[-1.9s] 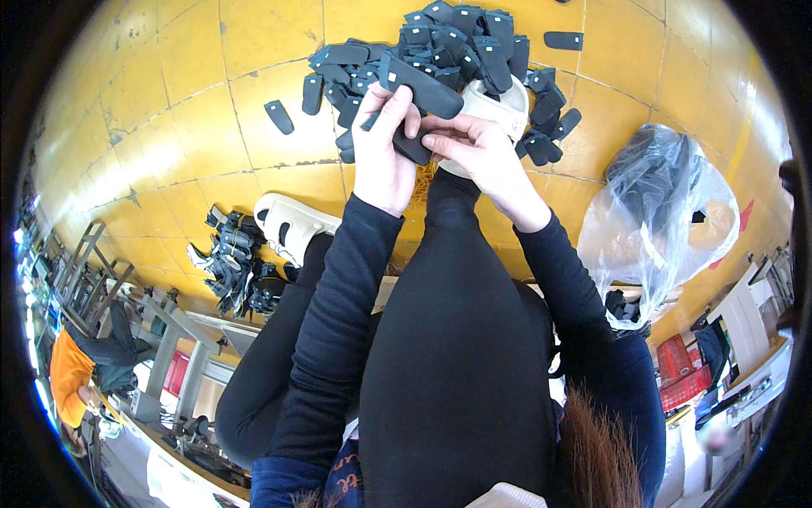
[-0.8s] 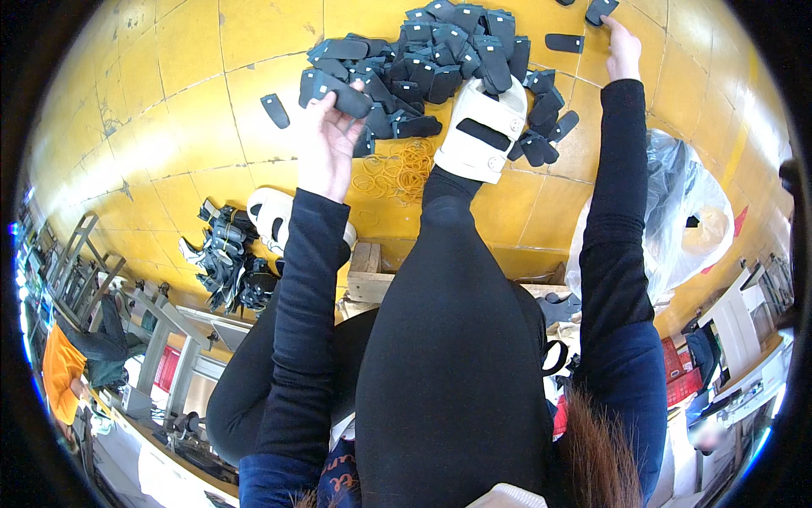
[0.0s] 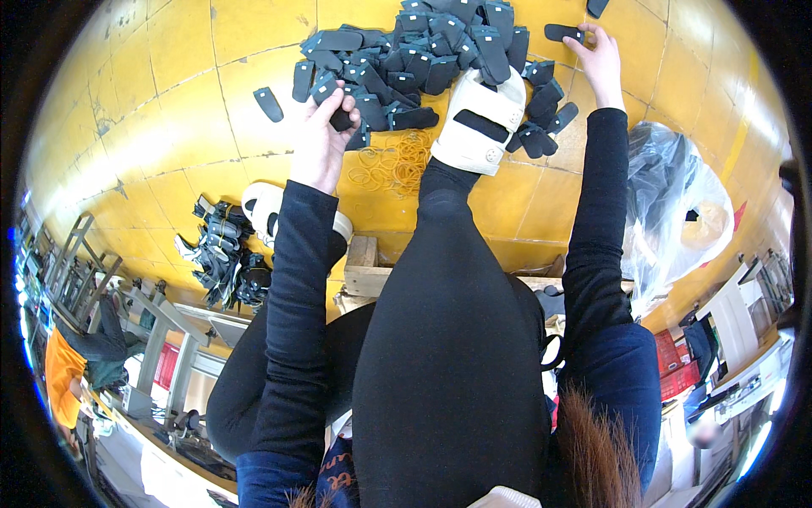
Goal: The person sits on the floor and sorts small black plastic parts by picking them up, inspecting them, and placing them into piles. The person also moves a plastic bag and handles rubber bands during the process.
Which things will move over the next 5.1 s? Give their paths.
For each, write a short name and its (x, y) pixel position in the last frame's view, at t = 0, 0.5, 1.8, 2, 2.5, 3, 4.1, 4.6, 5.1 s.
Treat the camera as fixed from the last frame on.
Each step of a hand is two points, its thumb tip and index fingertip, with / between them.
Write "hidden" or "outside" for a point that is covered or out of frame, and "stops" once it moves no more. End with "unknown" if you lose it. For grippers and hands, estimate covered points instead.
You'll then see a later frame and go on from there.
small stack of black tabs: (332, 105) (339, 110) (349, 111) (348, 114) (334, 106) (322, 116) (316, 120) (338, 125) (342, 127)
black tab with white label: (565, 34) (566, 70) hidden hidden hidden hidden hidden hidden hidden
left hand: (338, 91)/(342, 85) (345, 97)/(349, 92) (357, 106)/(361, 95) (351, 105)/(359, 100) (343, 107)/(346, 89) (333, 118)/(335, 102) (326, 117)/(331, 111) (349, 131)/(331, 118) (346, 134)/(331, 123)
right hand: (566, 39)/(582, 29) (586, 70)/(579, 61) (454, 21)/(439, 12) (418, 40)/(412, 32) (417, 78)/(398, 68) (393, 86)/(385, 78) (383, 104)/(386, 96) (403, 127)/(404, 122) (376, 102)/(377, 69)

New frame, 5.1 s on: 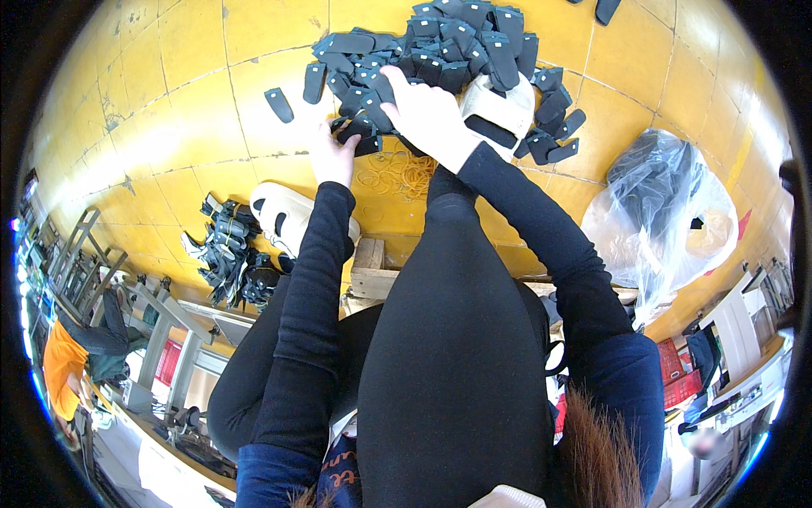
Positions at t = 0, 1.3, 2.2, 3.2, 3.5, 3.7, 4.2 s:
small stack of black tabs: (351, 130) (360, 104) (392, 71) (341, 131) (334, 141) (340, 139) (357, 134)
black tab with white label: hidden hidden hidden (334, 111) (334, 111) (331, 111) (320, 153)
left hand: (356, 136)/(340, 125) (371, 108)/(352, 95) (380, 42)/(405, 51) (352, 135)/(354, 133) (339, 147)/(328, 138) (340, 122)/(320, 114) (355, 126)/(368, 123)
right hand: (387, 105)/(388, 73) (399, 76)/(397, 64) (398, 60)/(402, 53) (403, 85)/(408, 75) (401, 87)/(406, 82) (399, 89)/(400, 81) (367, 137)/(369, 128)

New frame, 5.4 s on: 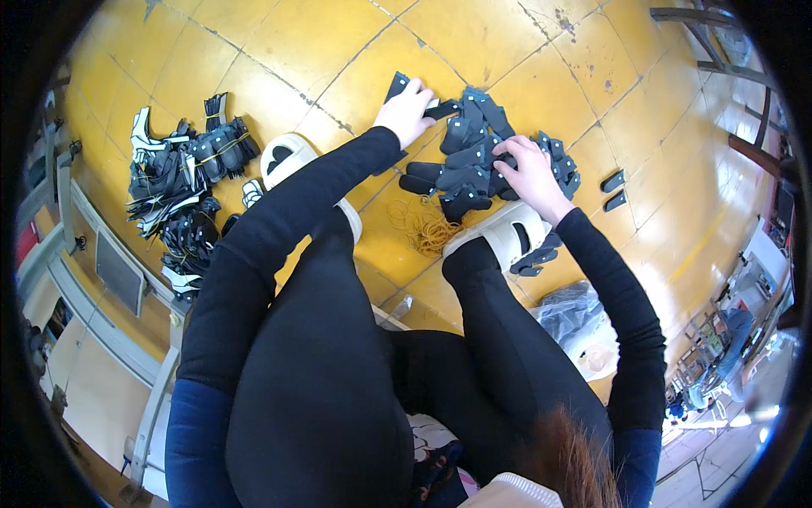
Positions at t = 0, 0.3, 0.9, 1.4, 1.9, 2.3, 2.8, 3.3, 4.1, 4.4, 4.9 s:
small stack of black tabs: (430, 105) (404, 110) (381, 115) (371, 111) (366, 109) (372, 126) (347, 104) (333, 110) (399, 128) (387, 145) (380, 146)
black tab with white label: (443, 110) (437, 120) (424, 114) (412, 103) (405, 102) (404, 126) (421, 106) stops
black tab with white label: hidden hidden hidden hidden hidden hidden hidden hidden (445, 147) (419, 161) (403, 163)
black tab with white label: hidden hidden hidden hidden hidden hidden hidden hidden (458, 120) (434, 140) (446, 147)
left hand: (433, 116)/(429, 97) (428, 127)/(426, 117) (411, 125)/(409, 120) (401, 117)/(401, 114) (398, 117)/(395, 116) (397, 137)/(395, 137) (363, 112)/(358, 110) (354, 109)/(340, 115) (423, 138)/(426, 135) (405, 157)/(404, 159) (396, 157)/(395, 157)
right hand: (497, 162)/(497, 151) (462, 126)/(460, 108) (438, 122)/(429, 121) (428, 112)/(416, 111) (419, 115)/(412, 117) (418, 136)/(419, 134) (429, 115)/(428, 115) (494, 116)/(506, 98) (466, 125)/(463, 117) (439, 143)/(439, 142) (453, 141)/(458, 133)

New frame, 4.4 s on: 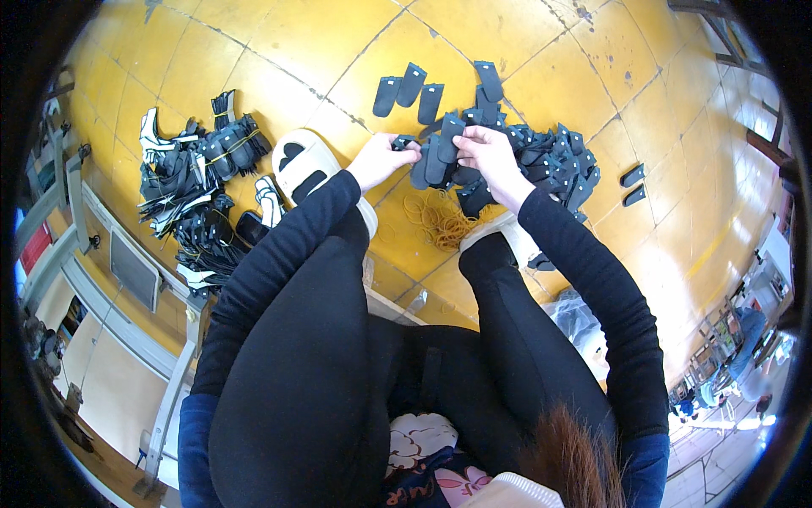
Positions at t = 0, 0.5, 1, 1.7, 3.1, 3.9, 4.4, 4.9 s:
small stack of black tabs: (401, 142) (394, 143) (395, 140) (376, 127) (378, 187) (403, 141) (392, 139) (379, 140)
black tab with white label: (434, 160) (418, 162) (413, 145) (405, 121) stops
black tab with white label: (449, 137) (462, 144) (434, 160) (427, 164) hidden hidden hidden hidden
black tab with white label: hidden hidden hidden hidden (478, 125) (436, 150) (423, 155) (403, 150)
left hand: (420, 155)/(419, 157) (411, 155)/(409, 155) (420, 152)/(423, 150) (405, 132)/(402, 131) (396, 204)/(380, 200) (428, 156)/(427, 159) (412, 153)/(410, 152) (394, 152)/(389, 147)
right hand: (455, 140)/(455, 139) (470, 137)/(474, 129) (438, 158)/(445, 153) (437, 161)/(438, 159) (487, 119)/(495, 119) (441, 143)/(442, 130) (440, 146)/(449, 148) (449, 139)/(466, 134)

